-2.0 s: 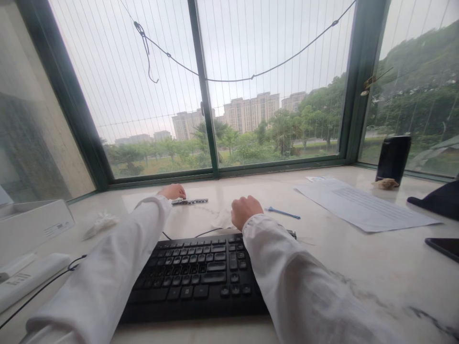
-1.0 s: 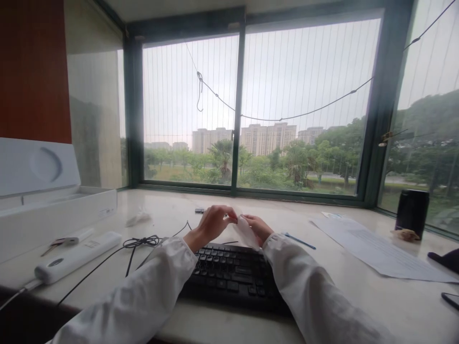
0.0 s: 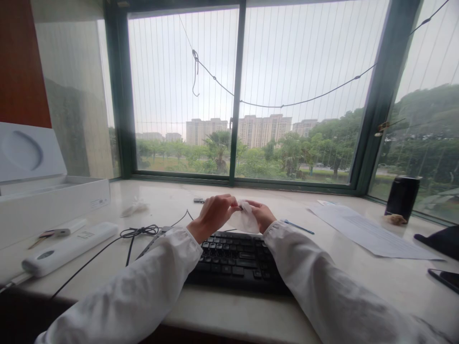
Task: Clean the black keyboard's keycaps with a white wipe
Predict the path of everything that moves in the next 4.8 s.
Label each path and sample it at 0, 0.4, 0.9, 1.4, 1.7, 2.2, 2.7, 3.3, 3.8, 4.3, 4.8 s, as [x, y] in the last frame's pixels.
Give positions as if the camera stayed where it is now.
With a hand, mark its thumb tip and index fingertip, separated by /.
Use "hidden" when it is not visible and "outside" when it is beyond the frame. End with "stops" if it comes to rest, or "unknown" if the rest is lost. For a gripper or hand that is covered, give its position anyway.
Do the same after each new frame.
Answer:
white wipe: [247, 218] [243, 217] [241, 223] [241, 219] [243, 219] [245, 215] hidden hidden hidden hidden [267, 216]
black keycap: [239, 207] [237, 209] [238, 210] [239, 212] [236, 209] [238, 204] [239, 205] [237, 205] [236, 205] [201, 228] [186, 244]
left hand: [240, 208]/[237, 208] [237, 206]/[237, 208] [237, 208]/[237, 210] [239, 212]/[238, 211] [241, 215]/[239, 209] [242, 209]/[237, 203] [241, 209]/[240, 204] [239, 208]/[239, 201] [238, 208]/[237, 201] [201, 229]/[202, 226] [185, 245]/[189, 237]
right hand: [240, 206]/[241, 202] [237, 205]/[234, 204] [235, 208]/[236, 215] [236, 210]/[235, 210] [236, 209]/[234, 209] [242, 199]/[239, 202] unknown

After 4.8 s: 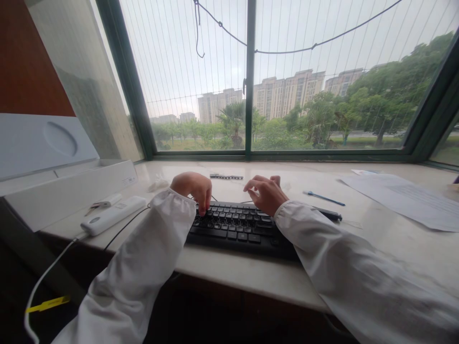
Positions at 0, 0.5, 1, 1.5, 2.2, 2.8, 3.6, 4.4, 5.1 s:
left hand: [202, 215]/[206, 208] [201, 216]/[206, 210] [205, 218]/[206, 207] [202, 216]/[203, 200] [201, 212]/[202, 196] [202, 215]/[204, 208] [203, 212]/[204, 211] [201, 211]/[204, 216] [195, 219]/[207, 212]

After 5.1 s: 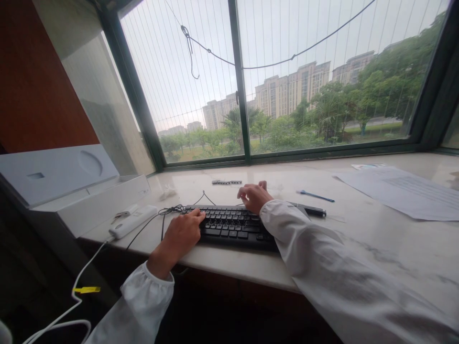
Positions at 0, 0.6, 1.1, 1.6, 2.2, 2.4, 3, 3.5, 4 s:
left hand: [196, 221]/[206, 215] [195, 220]/[207, 216] [201, 215]/[203, 214] stops

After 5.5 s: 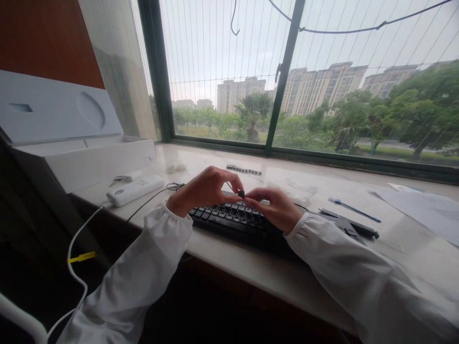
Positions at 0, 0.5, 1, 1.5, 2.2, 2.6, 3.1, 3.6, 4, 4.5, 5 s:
black keycap: [242, 194] [224, 203] stops
left hand: [242, 199]/[243, 193] [223, 206]/[226, 202] stops
right hand: [244, 201]/[242, 203] [246, 204]/[245, 210] [244, 206]/[243, 210] [243, 204]/[241, 208] [243, 204]/[241, 209] [243, 204]/[241, 209] [232, 209]/[227, 212] [230, 209]/[229, 215] [230, 207]/[232, 216] stops

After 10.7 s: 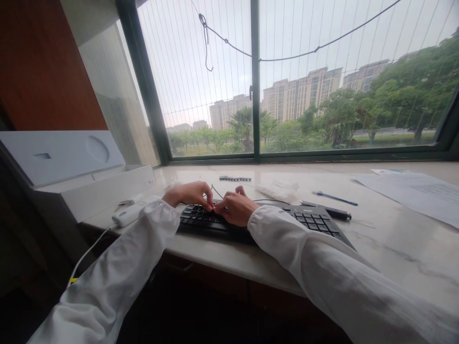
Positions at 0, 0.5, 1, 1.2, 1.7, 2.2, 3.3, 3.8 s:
left hand: [211, 211]/[212, 207] [211, 211]/[213, 207] [214, 210]/[210, 209] [214, 212]/[208, 206] [213, 213]/[207, 202] [209, 214]/[208, 199] [212, 202]/[200, 187] [212, 210]/[202, 191]

